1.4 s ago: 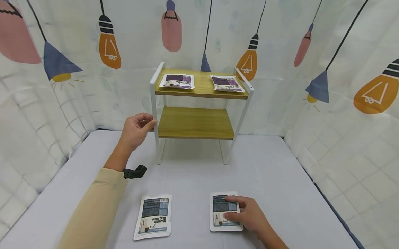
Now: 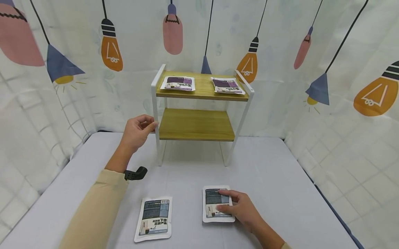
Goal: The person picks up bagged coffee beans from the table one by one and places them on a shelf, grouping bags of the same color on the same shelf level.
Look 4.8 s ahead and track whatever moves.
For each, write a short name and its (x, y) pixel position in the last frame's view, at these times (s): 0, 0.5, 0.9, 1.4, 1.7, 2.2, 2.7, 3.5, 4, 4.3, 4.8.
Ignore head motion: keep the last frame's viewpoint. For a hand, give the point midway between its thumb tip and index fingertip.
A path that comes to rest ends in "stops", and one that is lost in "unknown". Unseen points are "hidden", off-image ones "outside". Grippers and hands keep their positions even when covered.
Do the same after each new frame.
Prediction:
white and blue coffee bag: (218, 204) (216, 199) (214, 193) (215, 187) (216, 183) (217, 176) (218, 170) (219, 161) (220, 155) (221, 153) (221, 150)
right hand: (211, 202) (209, 197) (209, 191) (209, 185) (211, 181) (212, 174) (214, 168) (215, 159) (216, 153) (217, 150) (217, 148)

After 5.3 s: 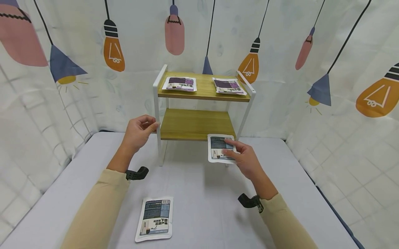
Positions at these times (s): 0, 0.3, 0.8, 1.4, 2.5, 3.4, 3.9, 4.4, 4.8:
white and blue coffee bag: (222, 149) (222, 147) (221, 146) (221, 144) (221, 141) (220, 138) (220, 136) stops

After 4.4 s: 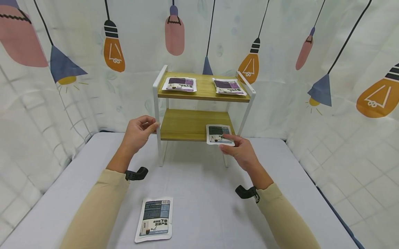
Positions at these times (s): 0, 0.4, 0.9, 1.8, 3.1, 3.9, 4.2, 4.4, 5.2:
right hand: (216, 141) (216, 140) (216, 139) (215, 137) (214, 137) (199, 159) (193, 168) (188, 174) (169, 194)

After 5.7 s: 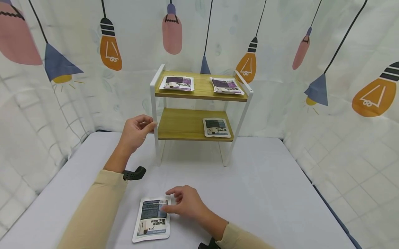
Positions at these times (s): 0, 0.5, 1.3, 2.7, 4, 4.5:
right hand: (155, 206) (148, 213) (145, 214) stops

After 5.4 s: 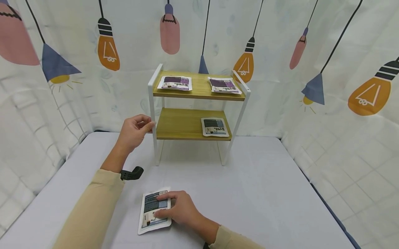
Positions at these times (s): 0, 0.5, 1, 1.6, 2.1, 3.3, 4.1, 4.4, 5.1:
white and blue coffee bag: (155, 210) (158, 205) (163, 192) (163, 185) (165, 180) (170, 168) (174, 156) (175, 152) (174, 146)
right hand: (147, 211) (151, 205) (156, 193) (157, 185) (159, 179) (166, 167) (170, 156) (170, 152) (168, 147)

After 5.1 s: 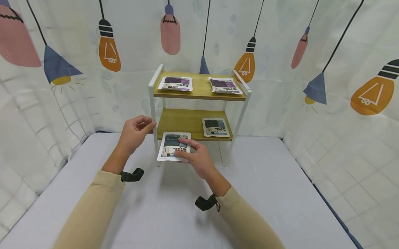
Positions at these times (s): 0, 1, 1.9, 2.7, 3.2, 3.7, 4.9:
white and blue coffee bag: (175, 147) (173, 143) (173, 140) (173, 138) (173, 136) (173, 133) (173, 130)
right hand: (169, 147) (168, 145) (168, 143) (168, 141) (167, 140) (167, 139) (167, 137)

